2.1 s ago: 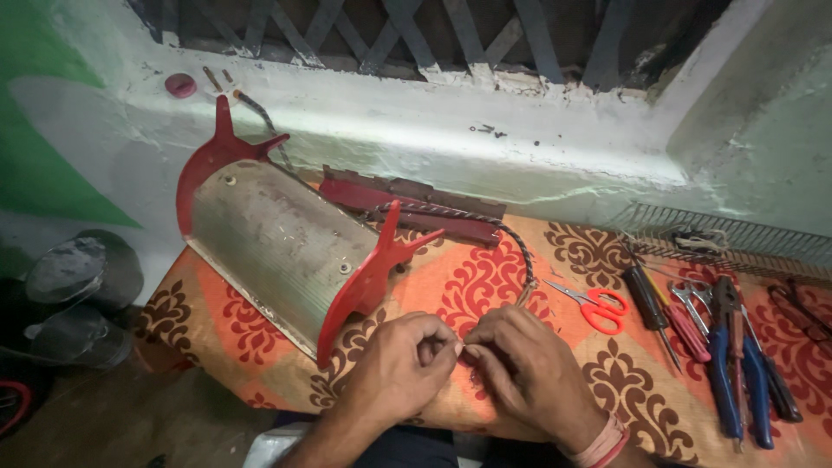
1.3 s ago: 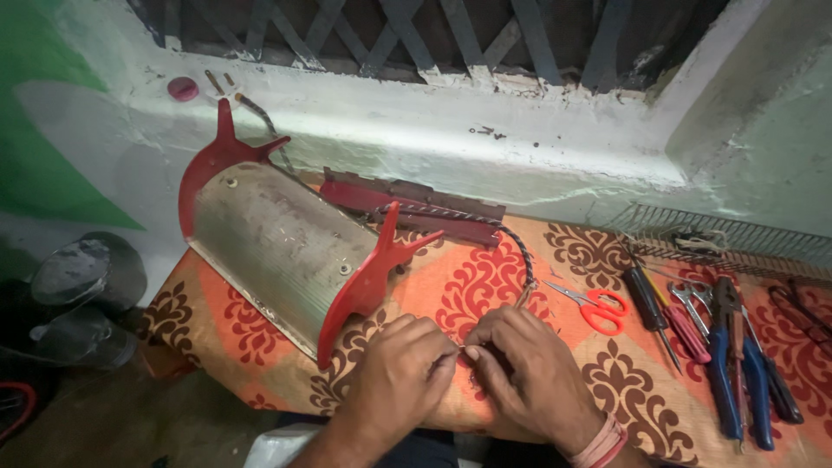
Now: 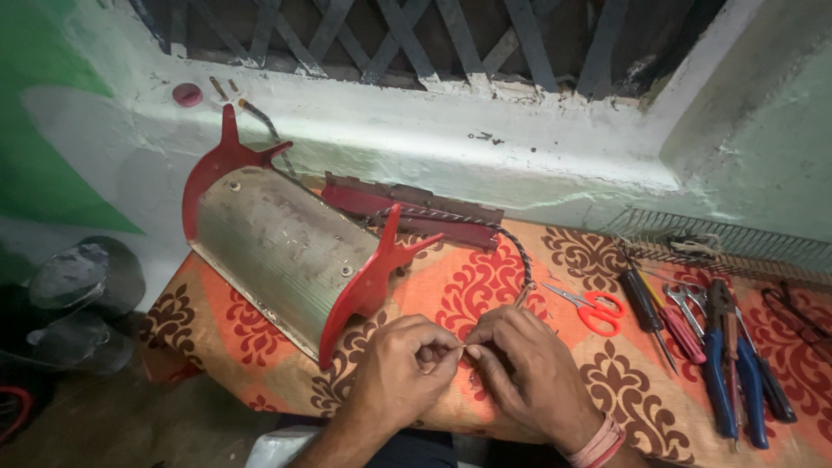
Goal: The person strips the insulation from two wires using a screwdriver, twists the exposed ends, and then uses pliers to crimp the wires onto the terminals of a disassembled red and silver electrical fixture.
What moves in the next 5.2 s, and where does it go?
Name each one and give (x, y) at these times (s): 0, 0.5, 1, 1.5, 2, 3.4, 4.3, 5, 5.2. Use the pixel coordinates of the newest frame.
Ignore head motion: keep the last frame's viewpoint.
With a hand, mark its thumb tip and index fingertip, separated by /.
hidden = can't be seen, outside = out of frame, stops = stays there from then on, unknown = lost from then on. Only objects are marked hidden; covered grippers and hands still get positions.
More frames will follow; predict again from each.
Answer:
short white wire piece: hidden hidden hidden hidden hidden (331, 383) hidden hidden (139, 274)
left hand: (458, 354)/(453, 347) (457, 357)/(454, 343) (460, 343)/(454, 333) (453, 359)/(448, 335) (456, 352)/(451, 347) (359, 364)/(361, 348) (191, 201)/(189, 178) (196, 195)/(217, 175) (194, 190)/(216, 174)
right hand: (473, 352)/(475, 342) (485, 339)/(483, 333) (478, 355)/(475, 327) (480, 346)/(479, 331) (477, 355)/(471, 334) (474, 302)/(469, 288) (472, 270)/(477, 257) stops

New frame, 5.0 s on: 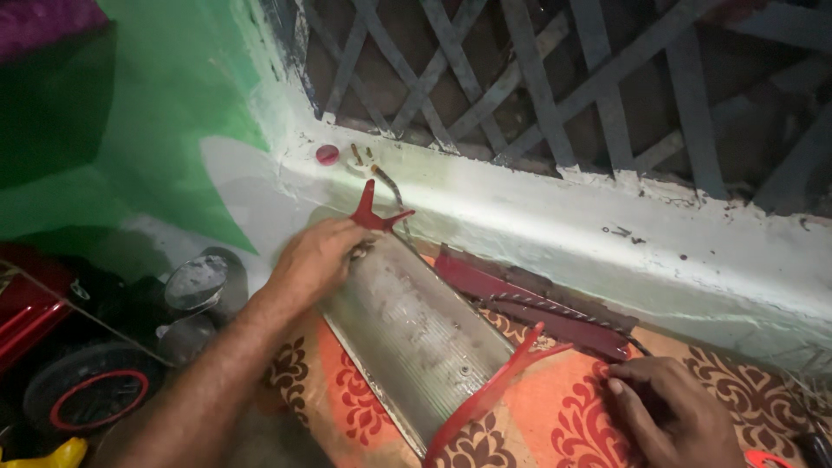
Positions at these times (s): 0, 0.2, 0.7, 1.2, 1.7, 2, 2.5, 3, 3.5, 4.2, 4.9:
short white wire piece: hidden (293, 320) (292, 320) (297, 319) (302, 318) (305, 318) (312, 317) (313, 318) (313, 320) hidden hidden
left hand: (349, 253)/(369, 238) (348, 248)/(369, 237) (346, 247)/(360, 238) (349, 250)/(359, 239) (351, 260)/(366, 229) (353, 251)/(362, 237) (369, 239)/(367, 238) (367, 240)/(363, 235) (367, 242)/(364, 237) (365, 253)/(363, 241) (413, 315)/(415, 291)
right hand: (612, 386)/(617, 370) (612, 386)/(616, 370) (614, 387)/(615, 369) (616, 387)/(617, 368) (616, 390)/(617, 376) (632, 403)/(634, 390) outside outside outside outside outside

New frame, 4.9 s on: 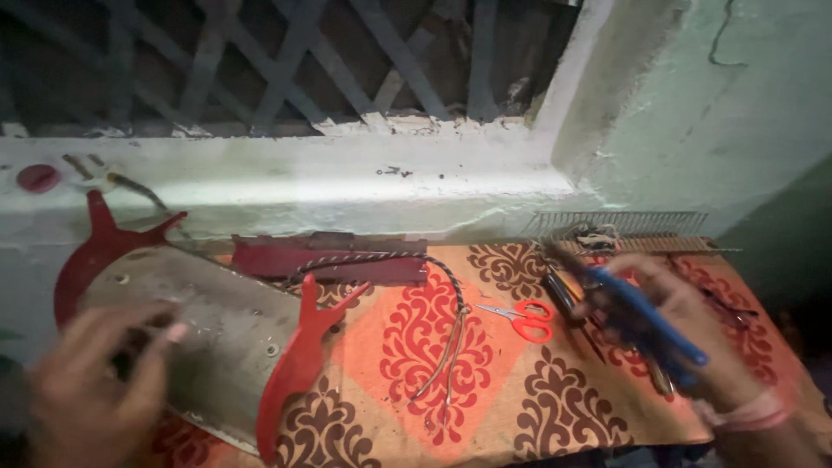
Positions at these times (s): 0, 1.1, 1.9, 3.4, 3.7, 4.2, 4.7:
blue-handled pliers: (624, 306) (71, 246) (40, 209) (46, 217) (45, 219) stops
left hand: (176, 339)/(167, 313) (73, 293)/(82, 284) (65, 246)/(48, 228) (72, 244)/(63, 227) (74, 246)/(64, 228) (75, 246)/(64, 231) (77, 295)/(48, 275)
right hand: (613, 290)/(600, 274) (88, 232)/(90, 247) (1, 187)/outside outside outside/(7, 184) outside/(11, 185) outside/(21, 183)

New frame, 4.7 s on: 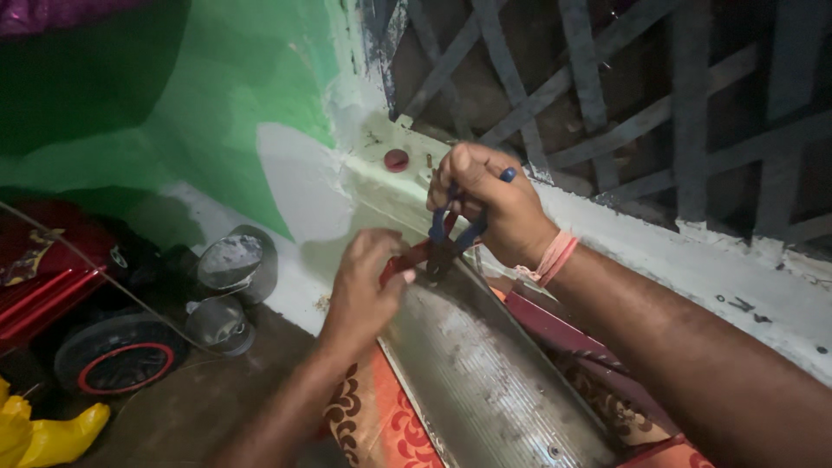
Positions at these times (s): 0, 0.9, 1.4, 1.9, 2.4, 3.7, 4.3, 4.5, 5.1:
blue-handled pliers: (454, 226) (452, 225) (444, 219) (605, 205) outside outside outside stops
left hand: (408, 275)/(401, 249) (420, 286)/(421, 270) (418, 283)/(419, 269) (424, 286)/(428, 277) (393, 290)/(392, 281) (449, 287)/(459, 279) (444, 282)/(455, 277) (448, 281)/(457, 276) (443, 273)/(437, 260)
right hand: (461, 152)/(449, 187) (465, 142)/(447, 205) (491, 99)/(432, 171) outside/(684, 166) outside outside outside outside outside/(562, 456)

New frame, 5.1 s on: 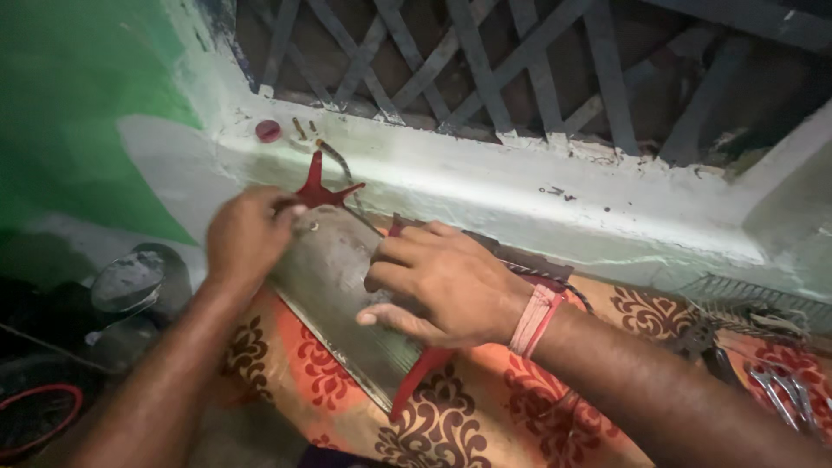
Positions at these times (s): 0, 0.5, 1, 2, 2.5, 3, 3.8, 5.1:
left hand: (299, 210)/(293, 201) (302, 236)/(310, 223) (304, 228)/(305, 225) (298, 233)/(311, 223) (316, 225)/(320, 217) (317, 225)/(307, 218) (298, 233)/(302, 225) (301, 234)/(298, 226)
right hand: (366, 323)/(381, 291) (360, 300)/(379, 277) (364, 279)/(359, 264) (378, 238)/(383, 225) (555, 335)/(551, 320) (527, 317)/(524, 295) (341, 223)/(334, 216) (309, 222)/(309, 215)

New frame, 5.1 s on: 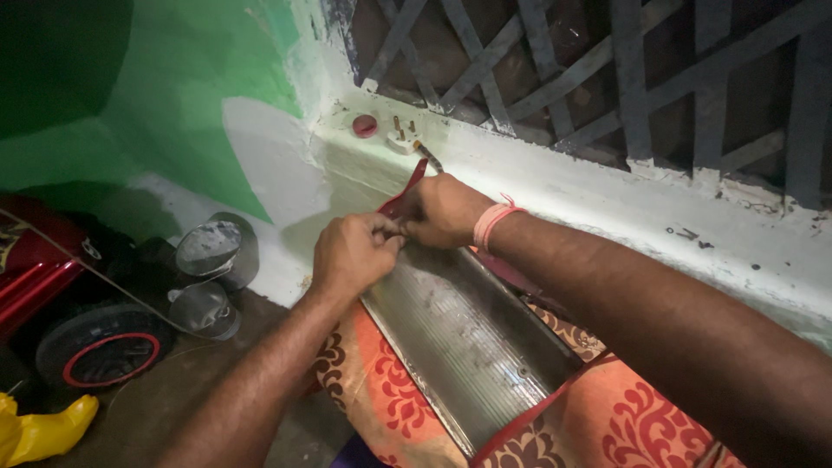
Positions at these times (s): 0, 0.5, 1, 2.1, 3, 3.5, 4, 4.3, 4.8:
right hand: (409, 228)/(408, 219) (409, 232)/(406, 220) (409, 231)/(410, 221) (404, 236)/(410, 222) (395, 231)/(404, 219) (573, 256)/(570, 254) (629, 299)/(618, 289) (624, 314)/(612, 301) (626, 337)/(615, 325)

